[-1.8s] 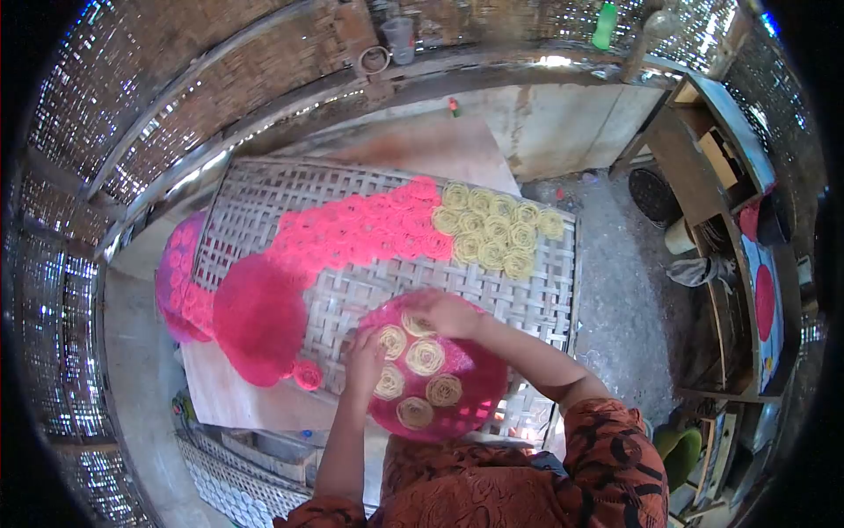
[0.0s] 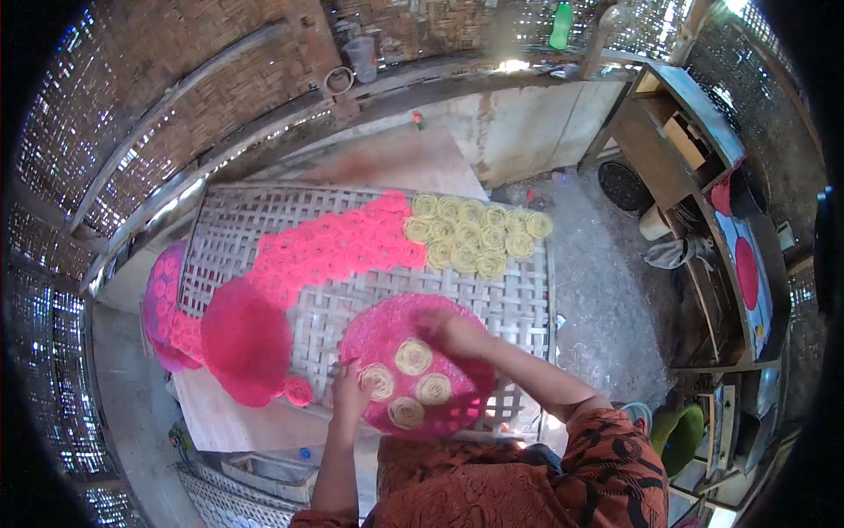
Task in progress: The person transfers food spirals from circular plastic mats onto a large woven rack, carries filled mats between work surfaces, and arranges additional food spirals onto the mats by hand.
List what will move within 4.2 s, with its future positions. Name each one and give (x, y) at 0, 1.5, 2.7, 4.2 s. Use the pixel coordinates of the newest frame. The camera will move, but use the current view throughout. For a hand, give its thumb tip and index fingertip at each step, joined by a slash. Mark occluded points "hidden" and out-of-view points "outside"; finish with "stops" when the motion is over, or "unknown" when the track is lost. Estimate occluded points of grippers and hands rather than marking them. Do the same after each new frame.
round pink plastic mat: (417, 366) (417, 366) (417, 366) (295, 353)
yellow food spiral: (377, 381) (528, 261) (521, 266) hidden
yellow food spiral: (433, 388) (433, 388) (543, 270) hidden
yellow food spiral: (406, 413) (406, 413) (415, 390) hidden
left hand: (371, 383)/(359, 362) (391, 386)/(388, 374) (412, 394)/(415, 384) (233, 346)/(229, 336)
right hand: (443, 324)/(432, 311) (538, 256)/(537, 252) (554, 280)/(557, 271) (525, 399)/(532, 388)

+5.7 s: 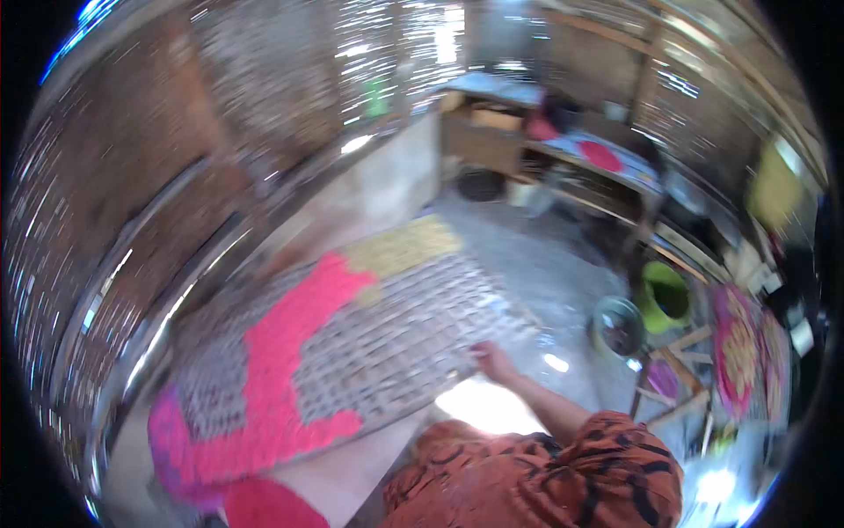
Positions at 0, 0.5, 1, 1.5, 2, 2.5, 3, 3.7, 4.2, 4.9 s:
round pink plastic mat: hidden (737, 361) (737, 361) (738, 360) (735, 362) (745, 350) (767, 343) (735, 373) (737, 327) (419, 362)
left hand: (262, 489)/(250, 489) (530, 369)/(520, 350) (689, 370)/(691, 367) (728, 328)/(724, 325) (728, 334)/(723, 326) (748, 327)/(744, 325) (773, 307)/(770, 302) (735, 349)/(731, 342) (724, 305)/(724, 298) (380, 422)/(374, 414)
right hand: (480, 355)/(475, 348) (626, 392)/(627, 382) (746, 415)/(743, 419) (749, 395)/(746, 398) (746, 392)/(744, 395) (771, 352)/(771, 355) (790, 357)/(789, 354) (760, 378)/(757, 376) (778, 315)/(774, 303) (471, 303)/(470, 299)

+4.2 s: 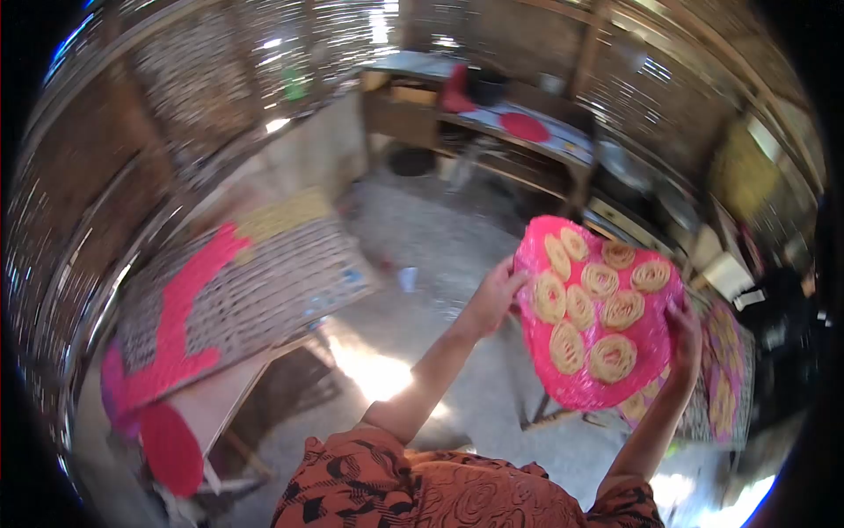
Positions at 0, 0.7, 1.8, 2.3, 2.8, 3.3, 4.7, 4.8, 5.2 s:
round pink plastic mat: (597, 312) (252, 308) (265, 313) stops
yellow food spiral: (666, 321) (666, 321) (246, 237) (254, 245) stops
yellow food spiral: (650, 322) (650, 322) (221, 298) (217, 276) (266, 238) stops
yellow food spiral: hidden hidden (267, 270) (267, 270) (267, 270) (276, 255) (281, 230) stops
yellow food spiral: hidden hidden (235, 285) (235, 285) (246, 290) (234, 328) stops
yellow food spiral: hidden hidden (270, 292) (270, 292) (270, 292) (270, 290) (299, 226) stops
yellow food spiral: hidden hidden (262, 320) (262, 320) (262, 320) (262, 320) (266, 277) (265, 273) (305, 206)
left hand: (527, 272)/(535, 263) (204, 346)/(205, 341) (217, 297)/(217, 292) (212, 271)/(215, 269) (239, 286)/(234, 279) (249, 285)/(248, 284) (266, 276)/(262, 272) (267, 270)/(265, 266) (255, 288)/(251, 279)
right hand: (672, 303)/(669, 284) (292, 260)/(294, 257) (242, 227)/(248, 222) (225, 253)/(228, 249) (270, 233)/(270, 228) (272, 240)/(271, 239) (274, 233)/(274, 227) (265, 249)/(262, 246) (312, 207)/(313, 208)

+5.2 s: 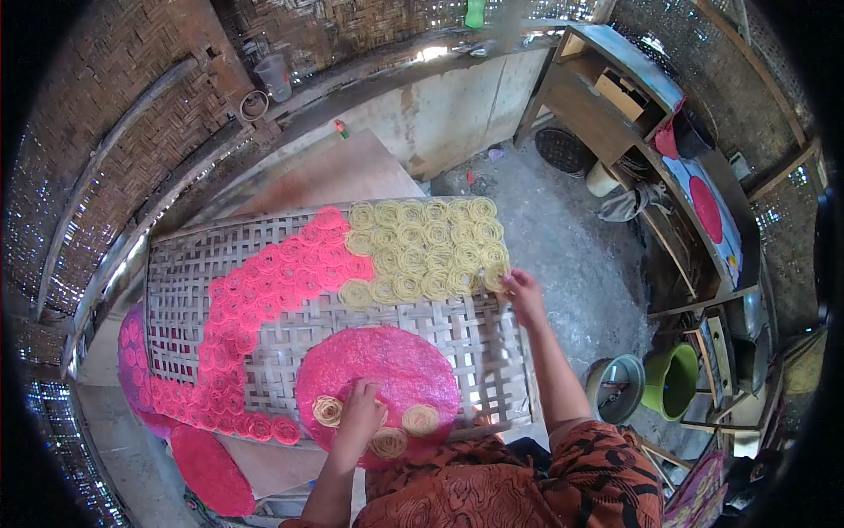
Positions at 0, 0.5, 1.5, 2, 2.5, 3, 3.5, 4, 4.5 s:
yellow food spiral: (328, 411) (328, 411) (328, 411) (331, 413) (262, 411) (264, 412) (264, 412) hidden hidden
yellow food spiral: (496, 277) (483, 288) hidden hidden hidden hidden hidden hidden hidden
yellow food spiral: (421, 420) (415, 426) (258, 384) (253, 381) (253, 381) (253, 381) (253, 381) hidden hidden
yellow food spiral: (388, 442) (390, 439) (253, 405) stops
yellow food spiral: hidden hidden (326, 455) (326, 455) (338, 451) (356, 445) (247, 443) (254, 405) (277, 406)
yellow food spiral: hidden hidden (340, 468) (340, 468) (354, 463) (366, 459) (276, 382) (258, 394) (277, 379)
left hand: (385, 402)/(379, 383) (376, 442)/(377, 431) (240, 433)/(233, 421) (318, 450)/(312, 438) (329, 465)/(327, 456) (346, 446)/(342, 432) (246, 453)/(240, 446) (245, 418)/(236, 404) (266, 438)/(256, 422)
right hand: (504, 279)/(501, 275) (405, 422)/(390, 409) (249, 382)/(246, 376) (324, 409)/(319, 399) (264, 408)/(260, 403) (363, 452)/(360, 439) (267, 384)/(267, 375) (240, 397)/(239, 389) (276, 393)/(265, 383)

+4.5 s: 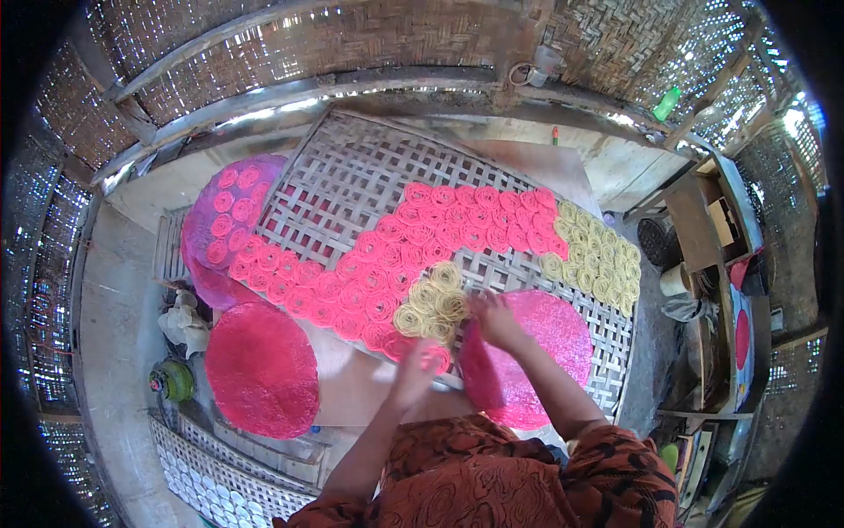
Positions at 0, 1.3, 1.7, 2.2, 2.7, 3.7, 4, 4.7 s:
round pink plastic mat: (526, 358) (256, 373) stops
yellow food spiral: hidden (499, 306) (469, 261) (468, 260) (468, 260) (468, 260) (468, 260) hidden
yellow food spiral: hidden hidden hidden (546, 318) (546, 318) (518, 317) (478, 286) (477, 282)
yellow food spiral: hidden (499, 359) (499, 359) (499, 357) hidden hidden (471, 372) (458, 261)
yellow food spiral: hidden (494, 393) (494, 393) (494, 393) (494, 393) (467, 389) (456, 387) (510, 249)
left hand: (437, 357)/(433, 337) (250, 416)/(248, 413) (271, 411)/(251, 411) (507, 361)/(513, 341) (508, 371)/(516, 363) (513, 402)/(510, 393) (479, 371)/(475, 361) (463, 267)/(453, 255)
right hand: (479, 314)/(469, 300) (509, 294)/(510, 290) (486, 263)/(484, 247) (539, 362)/(535, 346) (568, 356)/(568, 341) (526, 307)/(525, 306) (489, 281)/(491, 270) (511, 254)/(519, 231)

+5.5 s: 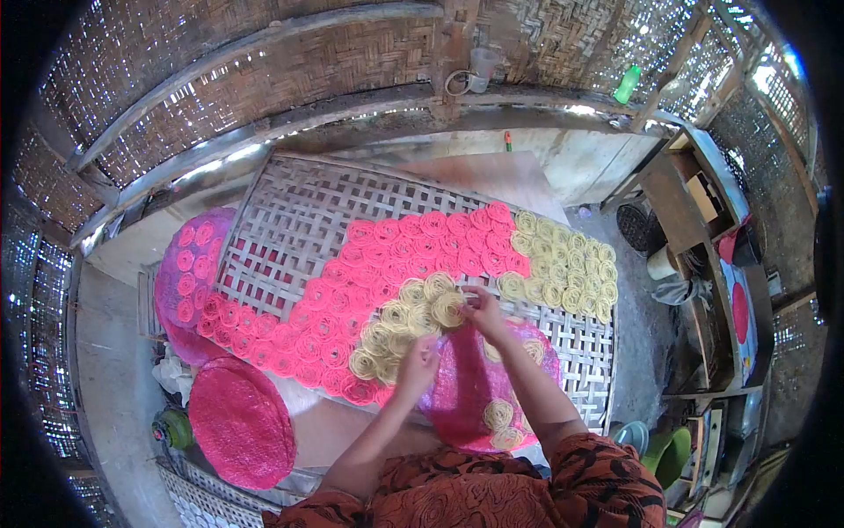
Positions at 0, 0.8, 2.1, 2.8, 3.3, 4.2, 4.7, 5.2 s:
translucent pink plastic mat: (491, 384) (491, 384) (504, 353) (477, 334) stops
yellow food spiral: hidden (494, 347) (559, 324) (594, 309) (564, 316) stops
yellow food spiral: hidden hidden (494, 412) (462, 369) (555, 357) (587, 325) (593, 319) (593, 319)
yellow food spiral: hidden hidden hidden hidden hidden (538, 336) (557, 346) (580, 340)
left hand: (440, 354)/(434, 336) (488, 417)/(499, 403) (487, 417)/(483, 409) (469, 361)/(466, 350) (552, 346)/(554, 342) (539, 325)/(538, 322) (556, 334)/(555, 332) (455, 339)/(445, 317)
right hand: (463, 308)/(463, 291) (498, 341)/(506, 340) (565, 314)/(564, 309) (608, 304)/(606, 300) (571, 334)/(563, 323) (592, 330)/(599, 313) (584, 339)/(588, 325) (592, 341)/(595, 331)

